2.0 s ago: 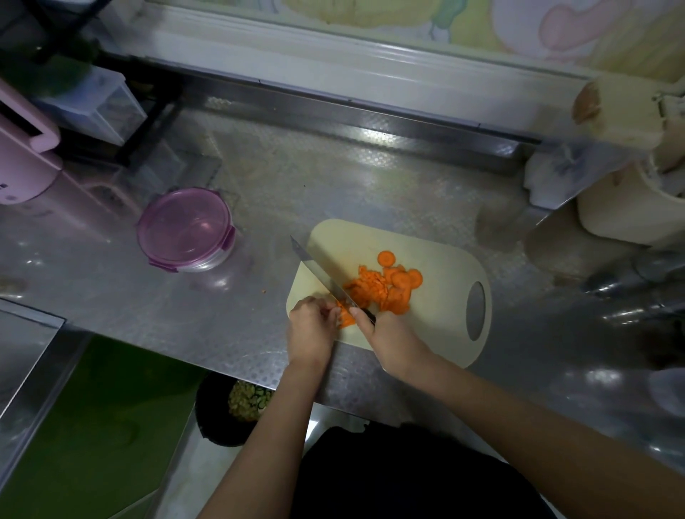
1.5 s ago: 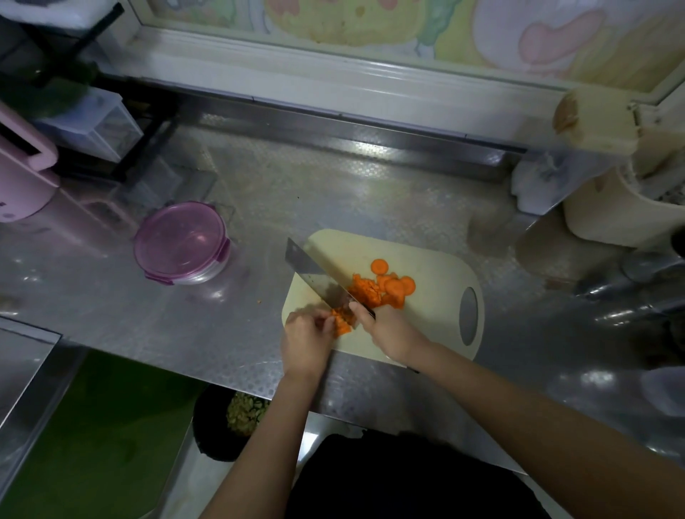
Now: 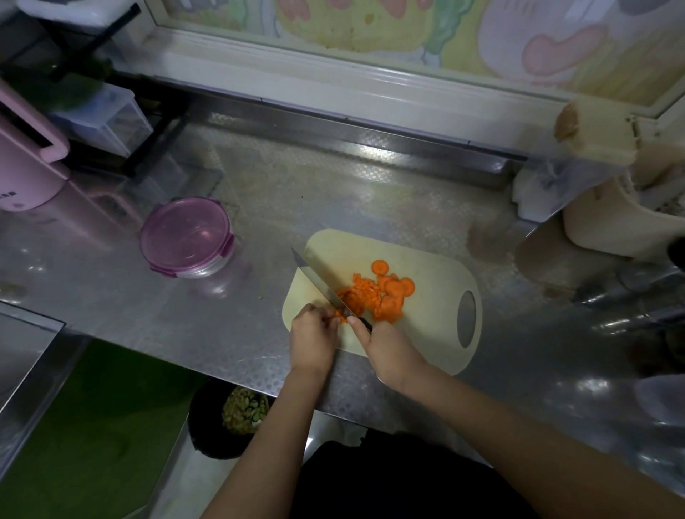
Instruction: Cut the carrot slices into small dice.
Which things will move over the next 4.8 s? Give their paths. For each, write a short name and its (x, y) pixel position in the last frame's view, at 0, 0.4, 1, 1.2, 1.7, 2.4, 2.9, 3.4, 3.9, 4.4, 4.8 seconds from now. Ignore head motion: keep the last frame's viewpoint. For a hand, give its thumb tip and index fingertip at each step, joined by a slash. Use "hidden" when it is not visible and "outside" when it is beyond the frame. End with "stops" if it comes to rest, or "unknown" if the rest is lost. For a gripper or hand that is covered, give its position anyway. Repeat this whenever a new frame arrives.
cleaver with black handle: (334, 299) (331, 292) (336, 289) (336, 298) (332, 300) (340, 274) (402, 251) (427, 262) (424, 265) (419, 265) (418, 265)
chopped carrot pieces: (338, 316) (338, 314) (339, 314) (335, 316) (333, 315) (346, 307) (369, 292) hidden hidden hidden hidden
small stack of carrot slices: hidden hidden hidden hidden hidden hidden (389, 306) (398, 303) (403, 301) (407, 299) (406, 293)
left hand: (334, 317)/(334, 313) (334, 319)/(333, 313) (328, 316)/(332, 312) (328, 322)/(331, 323) (330, 324)/(333, 325) (331, 321)/(338, 305) (357, 303)/(360, 291) (402, 321)/(406, 266) (398, 309)/(399, 288) (406, 308)/(401, 283) (402, 290)/(400, 285)
right hand: (351, 317)/(362, 339) (343, 303)/(349, 328) (354, 300)/(371, 340) (353, 307)/(368, 346) (347, 314)/(366, 347) (356, 284)/(353, 305) (414, 256)/(423, 298) (437, 269)/(441, 308) (434, 271)/(442, 313) (428, 274)/(435, 312) (427, 273)/(435, 312)

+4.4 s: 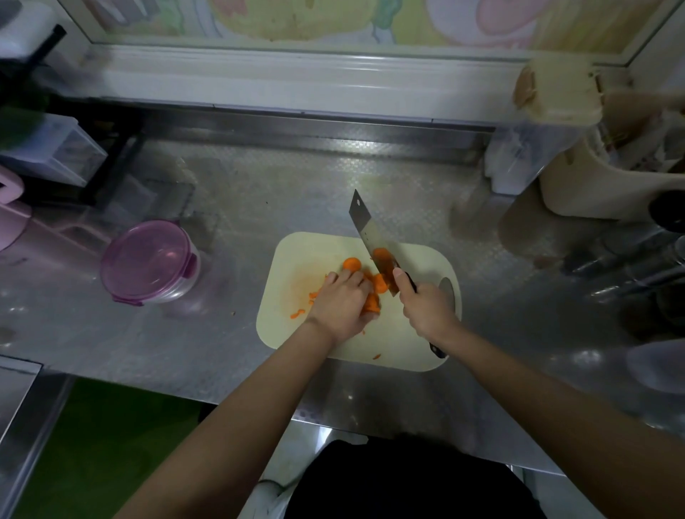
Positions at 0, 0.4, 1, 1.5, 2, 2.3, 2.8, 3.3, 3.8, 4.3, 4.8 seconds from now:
cleaver with black handle: (385, 261) (384, 261) (302, 321) (331, 307) (327, 295) (320, 309) (347, 269) (314, 309) (295, 341) (296, 335) (293, 342)
chopped carrot pieces: hidden hidden (330, 300) (338, 295) (320, 307) (311, 338) stops
small stack of carrot slices: (370, 301) (364, 297) (229, 304) (268, 323) (273, 322) (278, 340) (243, 390) (243, 390) (229, 417) (247, 408) (245, 407)
left hand: (380, 306)/(374, 279) (373, 288)/(372, 282) (253, 296)/(252, 289) (297, 312)/(296, 304) (307, 313)/(299, 297) (320, 338)/(304, 307) (306, 337)/(280, 306) (299, 371)/(271, 338) (297, 362)/(289, 346) (293, 351)/(287, 342) (293, 352)/(288, 346)
right hand: (396, 268)/(406, 308) (395, 268)/(406, 308) (315, 322)/(331, 353) (346, 310)/(359, 344) (345, 301)/(353, 337) (336, 314)/(343, 342) (356, 316)/(362, 314) (330, 335)/(339, 359) (311, 359)/(322, 383) (314, 354)/(321, 370) (310, 359)/(326, 386)

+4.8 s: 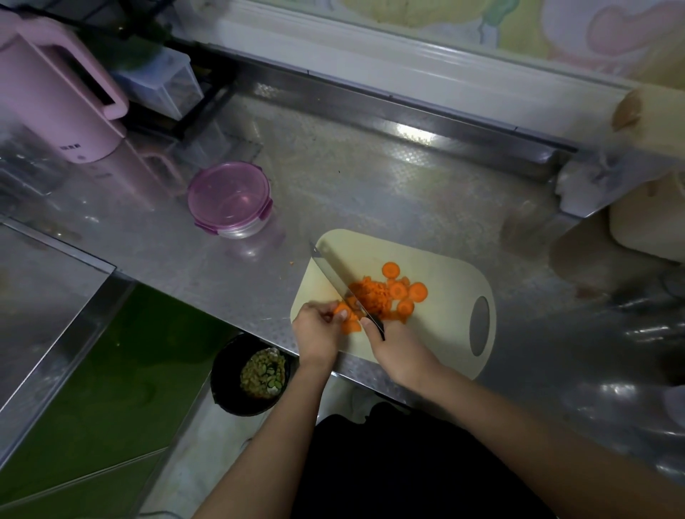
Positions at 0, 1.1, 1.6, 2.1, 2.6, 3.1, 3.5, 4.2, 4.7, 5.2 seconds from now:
cleaver with black handle: (350, 297) (354, 298) (347, 298) (349, 293) (348, 296) (340, 300) (343, 298) (349, 295) (344, 302) (336, 299)
small stack of carrot slices: (347, 317) (348, 322) (345, 318) (346, 317) (346, 320) (338, 318) (338, 316) (344, 321) (339, 322) (332, 316)
right hand: (362, 316)/(371, 344) (370, 315)/(370, 333) (357, 320)/(363, 347) (359, 309)/(371, 336) (360, 319)/(369, 348) (351, 320)/(361, 338) (356, 315)/(368, 343) (363, 310)/(364, 331) (355, 319)/(362, 342) (351, 322)/(353, 327)

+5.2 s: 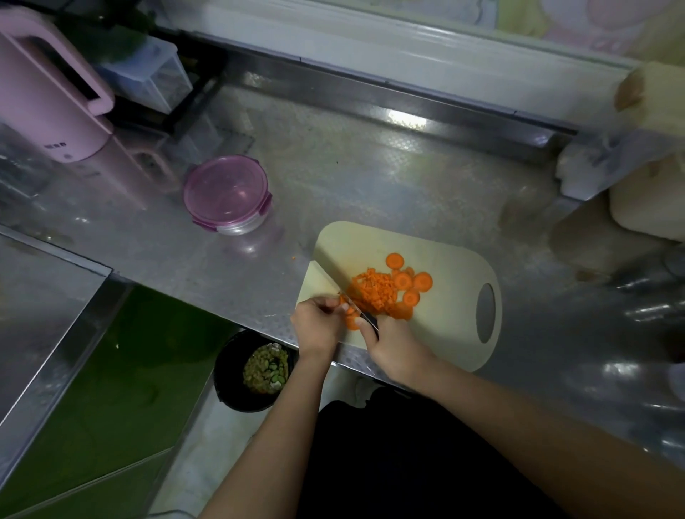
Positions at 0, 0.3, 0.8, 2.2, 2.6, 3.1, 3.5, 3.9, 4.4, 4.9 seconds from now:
left hand: (344, 304)/(339, 302) (343, 304)/(339, 303) (344, 304)/(340, 303) (357, 325)/(341, 300) (356, 325)/(339, 299) (337, 304)/(338, 306) stops
right hand: (359, 316)/(361, 320) (360, 309)/(378, 336) (366, 321)/(368, 330) (365, 313)/(373, 335) (359, 303)/(371, 331) (367, 305)/(375, 333) (364, 310)/(378, 340) (360, 308)/(375, 335) stops

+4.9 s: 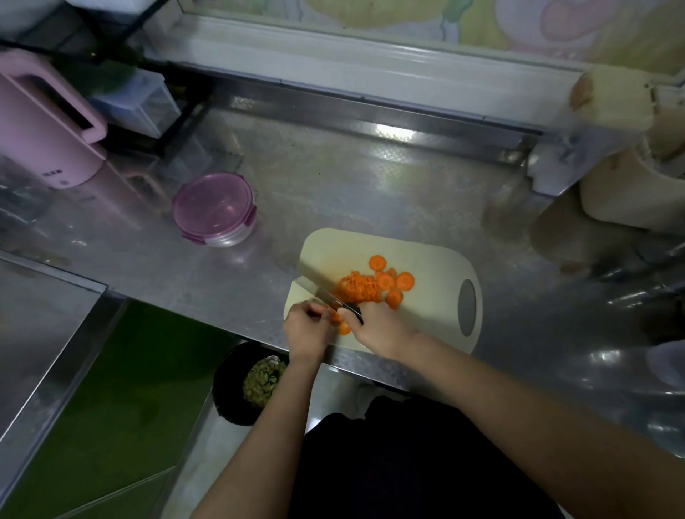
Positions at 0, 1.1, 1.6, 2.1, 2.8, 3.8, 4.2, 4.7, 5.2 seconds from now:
right hand: (340, 304)/(358, 329) (343, 310)/(358, 339) (341, 313)/(363, 340) (338, 319)/(361, 342) (339, 308)/(358, 336) (345, 312)/(352, 330) (341, 311)/(353, 336) (335, 310)/(354, 337) (342, 306)/(352, 325)

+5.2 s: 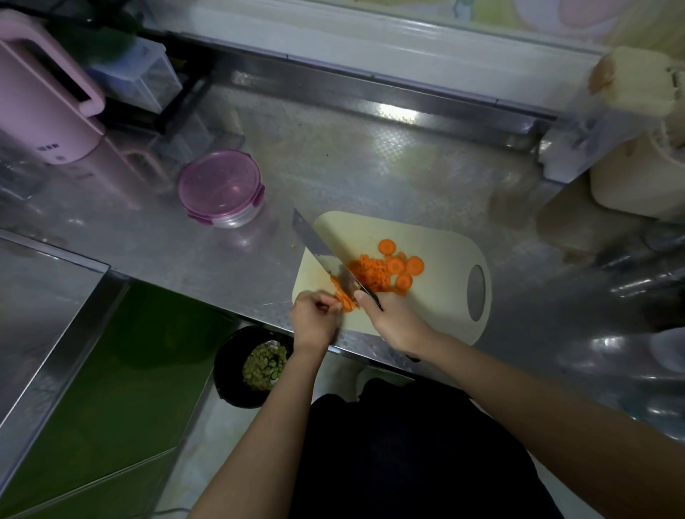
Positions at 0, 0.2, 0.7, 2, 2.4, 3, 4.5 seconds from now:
cleaver with black handle: (340, 272) (339, 279) (337, 281) (346, 275) (348, 309) (346, 313) (371, 249)
small stack of carrot slices: (342, 296) (340, 299) (340, 297) (348, 292) (357, 281) (357, 280) (357, 293)
left hand: (337, 304)/(339, 306) (336, 304)/(338, 306) (337, 303)/(339, 307) (289, 276)/(289, 263) (345, 276)/(337, 256) (351, 277)/(353, 278) (345, 309)/(351, 277)
right hand: (353, 288)/(362, 308) (355, 299)/(351, 302) (351, 299)/(347, 302) (370, 287)/(385, 310) (371, 322)/(390, 309) (373, 325)/(398, 314) (381, 268)/(403, 290)

